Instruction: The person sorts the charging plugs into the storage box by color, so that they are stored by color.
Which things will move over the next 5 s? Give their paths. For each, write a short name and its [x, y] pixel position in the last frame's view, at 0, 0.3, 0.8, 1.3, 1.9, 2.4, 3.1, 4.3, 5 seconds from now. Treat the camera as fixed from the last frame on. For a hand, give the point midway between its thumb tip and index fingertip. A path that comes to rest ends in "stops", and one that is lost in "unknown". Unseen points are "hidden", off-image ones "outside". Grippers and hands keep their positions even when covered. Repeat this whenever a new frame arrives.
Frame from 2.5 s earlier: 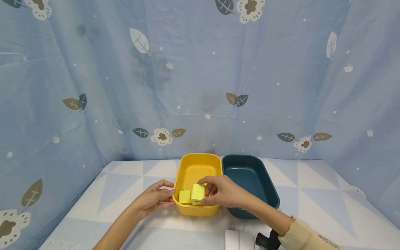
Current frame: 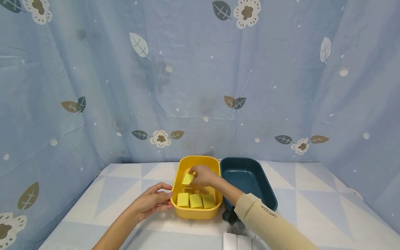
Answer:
right hand: [186, 181] [186, 182] [184, 182] [183, 187] [181, 205] [178, 231] outside outside outside

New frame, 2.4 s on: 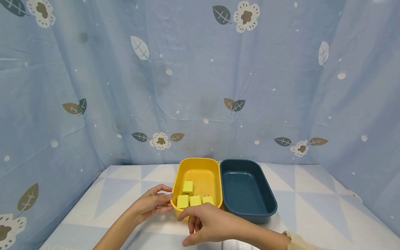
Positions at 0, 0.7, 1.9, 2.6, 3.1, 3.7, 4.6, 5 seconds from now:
yellow charging plug: hidden hidden hidden hidden [182, 249] [188, 240] [202, 194] [203, 183]
right hand: [179, 233] outside outside outside outside [185, 242] [200, 197] [203, 184]

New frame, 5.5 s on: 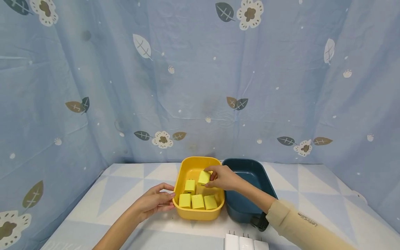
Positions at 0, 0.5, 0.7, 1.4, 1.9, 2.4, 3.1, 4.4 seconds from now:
yellow charging plug: [204, 178] [201, 181] [202, 181] [203, 185] stops
right hand: [203, 179] [201, 182] [201, 182] [201, 185] [208, 187] [222, 201] [246, 235] outside

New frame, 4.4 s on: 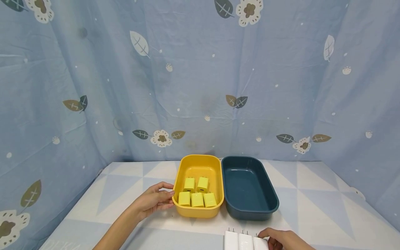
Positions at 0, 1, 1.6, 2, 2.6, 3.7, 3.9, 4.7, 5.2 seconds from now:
white charging plug: [261, 244] [263, 241] [262, 233] [260, 219] [255, 203] [242, 197] [241, 197] [238, 200] [238, 201]
right hand: [260, 249] [264, 245] [264, 234] [261, 222] [256, 205] [241, 199] [240, 199] [239, 201] [241, 196]

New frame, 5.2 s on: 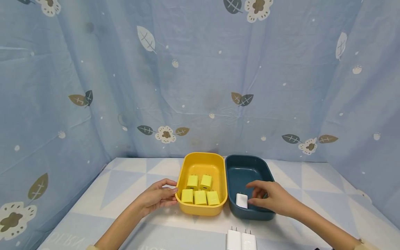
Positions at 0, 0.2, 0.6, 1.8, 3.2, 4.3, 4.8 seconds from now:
white charging plug: [249, 242] [249, 242] [249, 242] [249, 242] [259, 232] [262, 201] [260, 195]
right hand: [245, 195] [247, 196] [249, 211] [248, 248] [259, 232] [261, 203] [258, 197]

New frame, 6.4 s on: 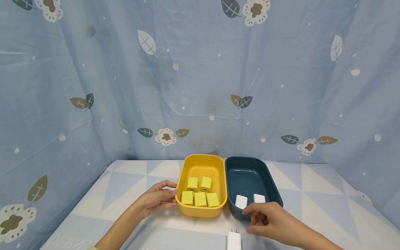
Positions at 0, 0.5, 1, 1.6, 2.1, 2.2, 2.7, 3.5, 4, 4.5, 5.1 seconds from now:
white charging plug: [234, 241] [234, 241] [234, 241] [234, 241] [236, 240] [237, 239] [240, 238] [247, 215] [245, 198] [241, 189] [237, 186]
right hand: [242, 224] [237, 240] [234, 247] [234, 247] [235, 244] [236, 243] [239, 240] [245, 217] [243, 199] [240, 189] [236, 187]

